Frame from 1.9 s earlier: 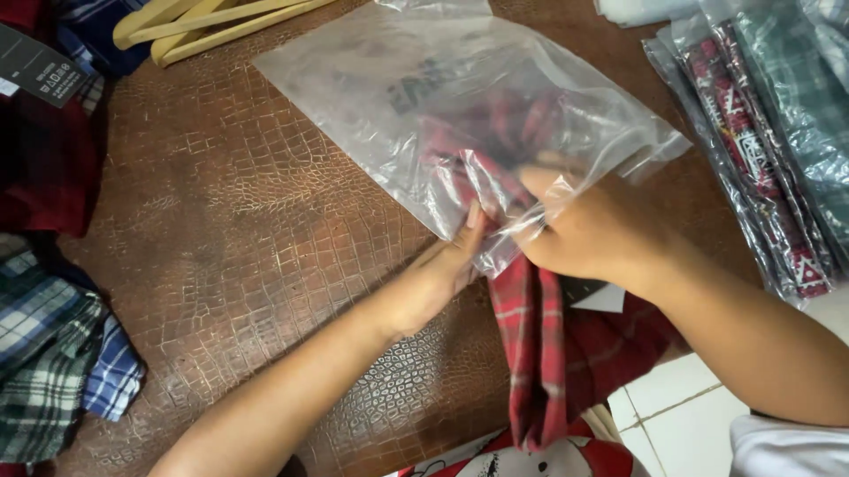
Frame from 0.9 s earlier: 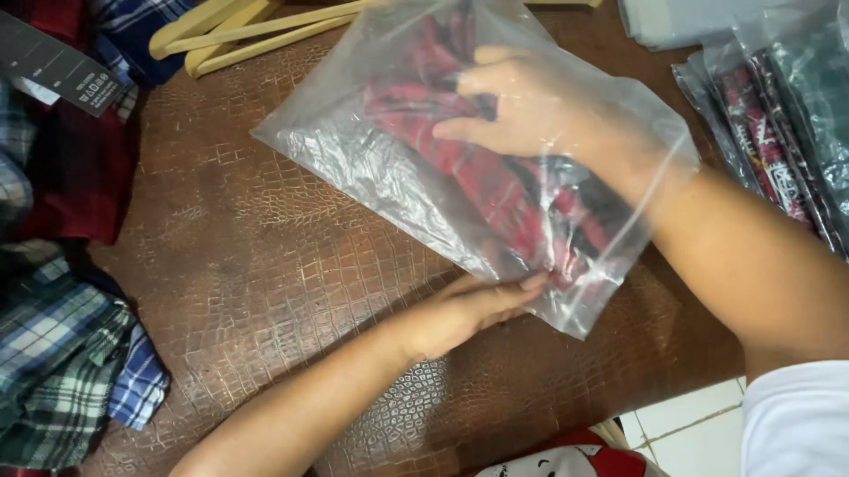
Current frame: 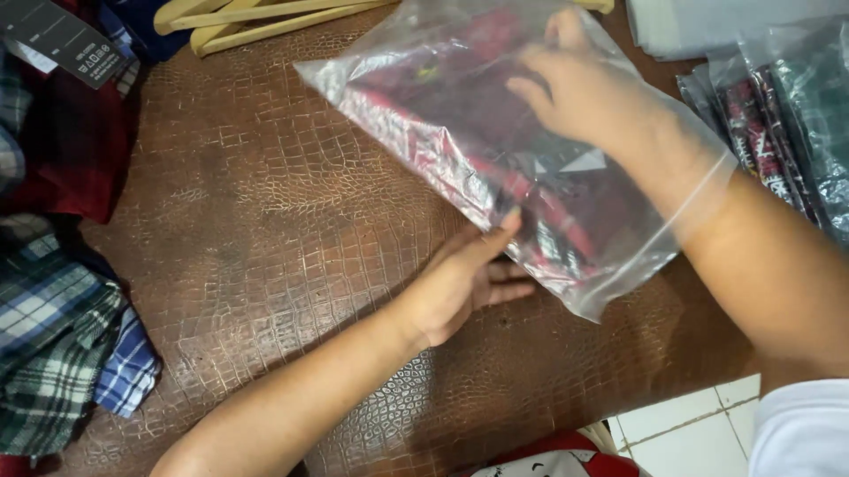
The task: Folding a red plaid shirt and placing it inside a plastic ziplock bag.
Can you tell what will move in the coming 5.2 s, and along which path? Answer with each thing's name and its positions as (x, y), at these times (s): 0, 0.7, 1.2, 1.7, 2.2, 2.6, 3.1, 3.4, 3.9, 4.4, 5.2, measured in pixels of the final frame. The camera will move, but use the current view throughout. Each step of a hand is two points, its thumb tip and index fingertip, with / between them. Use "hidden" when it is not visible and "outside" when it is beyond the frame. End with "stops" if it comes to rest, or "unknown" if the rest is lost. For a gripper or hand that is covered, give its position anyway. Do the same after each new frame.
red plaid shirt: (497, 139) (486, 123) (509, 143) (478, 149) (416, 187) (356, 210) stops
clear plastic ziplock bag: (511, 139) (518, 144) (532, 161) (499, 164) (427, 210) (393, 219) (393, 219) (393, 219) (393, 219) (393, 219) (388, 224)
left hand: (505, 223)/(526, 227) (473, 208)/(469, 204) (390, 126)/(421, 135) (365, 131)/(375, 130) (339, 127)/(302, 77) (317, 122)/(260, 79) (310, 74)/(259, 44) (312, 84)/(254, 64) (283, 103)/(239, 79) (304, 150)/(275, 123) (352, 446)/(348, 391)
right hand: (517, 89)/(523, 73) (452, 160)/(474, 77) (489, 186)/(507, 105) (498, 132)/(522, 91) (469, 381)/(475, 305) (466, 212)/(474, 130) (375, 53)/(375, 21) (379, 62)/(384, 18) (390, 67)/(393, 27) (390, 206)/(377, 181) (411, 363)/(392, 358)

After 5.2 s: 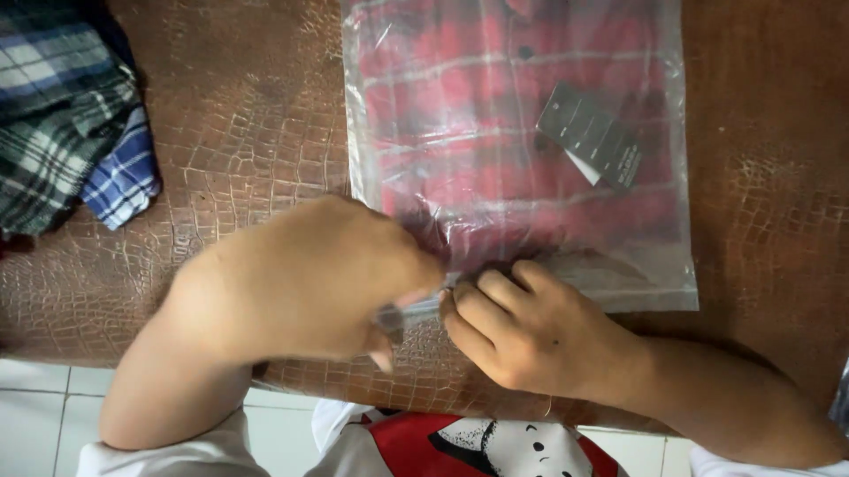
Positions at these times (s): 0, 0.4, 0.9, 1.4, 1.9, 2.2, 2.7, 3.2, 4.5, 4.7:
clear plastic ziplock bag: (520, 139) (522, 136) (526, 128) (525, 130) (530, 128) (526, 127) (530, 123) stops
left hand: (372, 362)/(387, 306) (388, 262)/(409, 264) (446, 199)/(436, 204) (468, 191)/(443, 199) (475, 196)/(469, 180) (473, 184)/(464, 180) (475, 188)/(472, 178) (474, 181)/(468, 181) (481, 174)/(459, 182) (486, 177)/(462, 187)
right hand: (467, 307)/(449, 293) (499, 263)/(503, 272) (530, 233)/(523, 228) (537, 233)/(528, 230) (545, 231)/(533, 234) (542, 230)/(527, 230) (530, 245)/(523, 239) (528, 241)/(523, 235) (528, 239)/(521, 233) (526, 250)/(521, 239)

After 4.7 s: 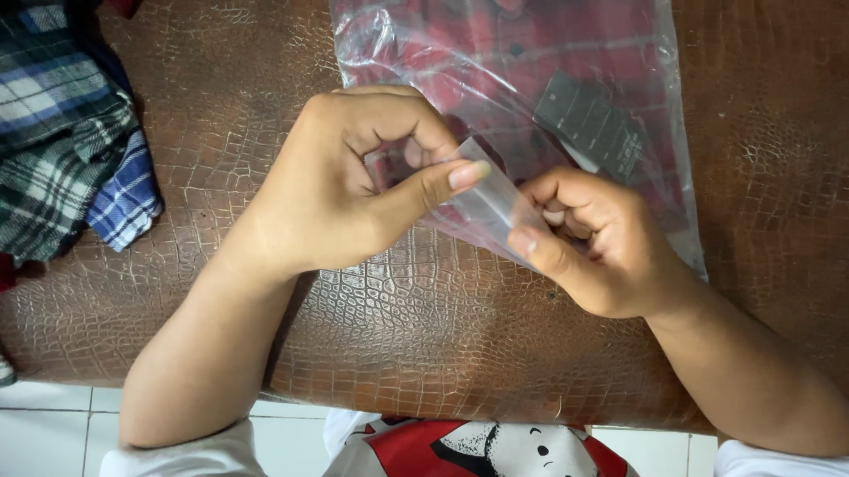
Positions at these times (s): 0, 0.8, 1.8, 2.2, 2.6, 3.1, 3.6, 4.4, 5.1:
left hand: (475, 176)/(450, 187) (487, 208)/(488, 201) (497, 243)/(490, 227) (494, 215)/(486, 211) (497, 225)/(488, 222) (506, 230)/(485, 230) (509, 231)/(492, 221) (502, 205)/(488, 204) (496, 200)/(485, 200)
right hand: (520, 247)/(515, 235) (525, 249)/(528, 252) (516, 258)/(540, 255) (523, 252)/(537, 249) (517, 254)/(530, 254) (521, 250)/(511, 241) (512, 243)/(511, 240) (539, 248)/(525, 241) (541, 251)/(541, 243)

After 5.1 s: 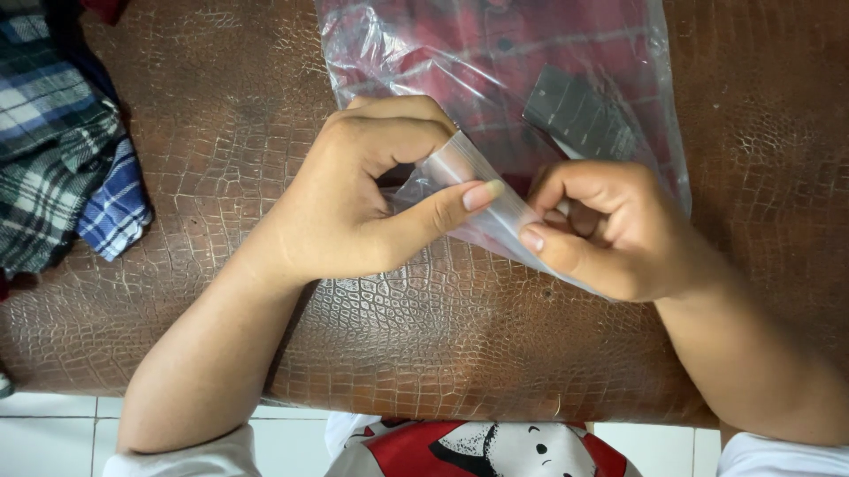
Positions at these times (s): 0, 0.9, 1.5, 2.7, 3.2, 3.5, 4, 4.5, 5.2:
left hand: (486, 198)/(475, 198) (490, 241)/(487, 224) (491, 240)/(480, 228) (507, 263)/(494, 241) (502, 254)/(489, 237) (495, 242)/(481, 230) (497, 265)/(490, 242) (496, 246)/(482, 228) (487, 245)/(474, 229)
right hand: (536, 249)/(535, 240) (543, 258)/(556, 248) (537, 255)/(544, 242) (527, 251)/(534, 242) (509, 255)/(532, 242) (513, 271)/(560, 254) (513, 285)/(555, 269) (518, 289)/(574, 266) (516, 292)/(560, 272)

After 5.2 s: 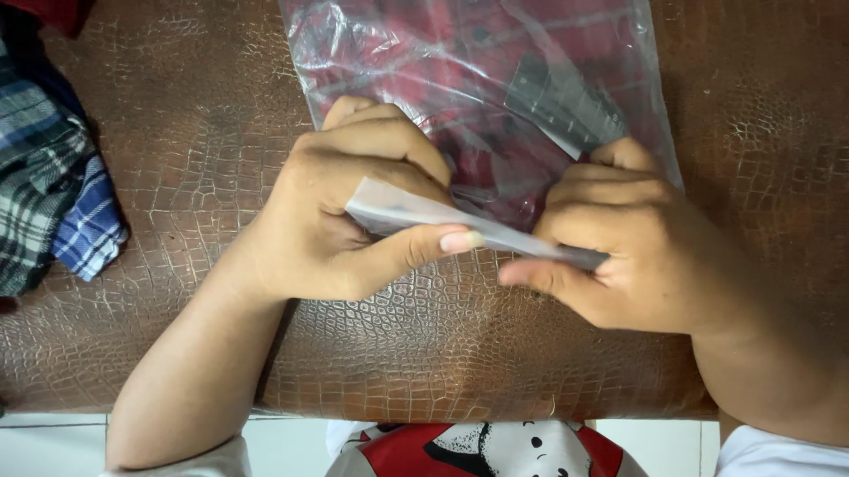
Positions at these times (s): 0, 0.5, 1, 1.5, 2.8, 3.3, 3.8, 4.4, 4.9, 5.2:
left hand: (467, 247)/(452, 231) (463, 229)/(441, 212) (466, 237)/(449, 220) (462, 230)/(444, 216) (450, 221)/(429, 205) (443, 211)/(424, 199) (456, 249)/(439, 232) (421, 186)/(399, 169) (426, 199)/(400, 186) (425, 199)/(399, 186)
right hand: (502, 292)/(546, 270) (528, 278)/(588, 259) (532, 285)/(592, 277) (543, 292)/(594, 260) (574, 275)/(632, 274) (586, 269)/(656, 277) (547, 289)/(597, 273) (586, 264)/(650, 263) (584, 271)/(642, 282) (570, 267)/(636, 259)

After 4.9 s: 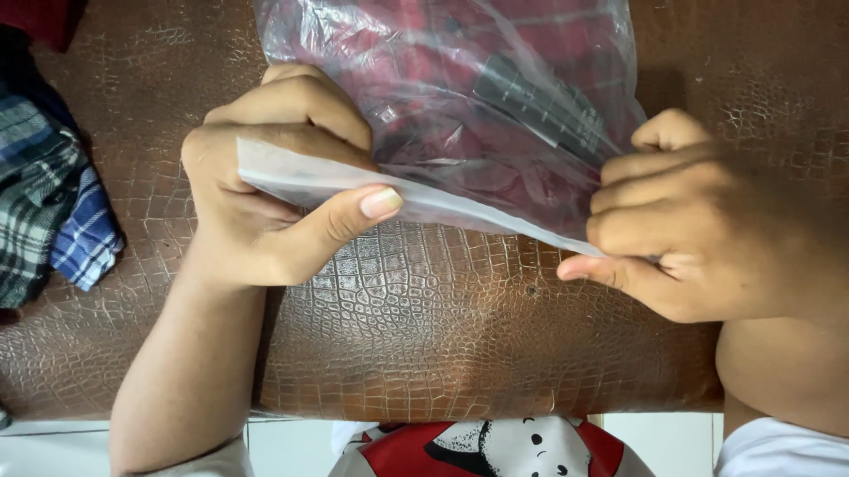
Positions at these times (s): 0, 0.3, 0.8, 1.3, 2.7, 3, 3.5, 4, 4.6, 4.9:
clear plastic ziplock bag: (456, 109) (456, 110) (457, 110) (455, 112) (451, 112) (450, 113) (444, 115) (442, 116) (441, 110) (437, 109)
left hand: (400, 205)/(373, 194) (400, 205)/(373, 194) (396, 203)/(369, 192) (392, 200)/(368, 187) (363, 159)/(339, 132) (357, 141)/(328, 120) (340, 129)/(316, 116) (332, 120)/(306, 104) (293, 94)/(283, 88) (291, 103)/(279, 81)
right hand: (572, 269)/(630, 277) (558, 265)/(623, 255) (575, 256)/(647, 269) (561, 262)/(621, 265) (585, 243)/(664, 267) (598, 248)/(666, 266) (605, 249)/(677, 271) (618, 246)/(689, 262) (643, 246)/(715, 243) (649, 256)/(715, 261)

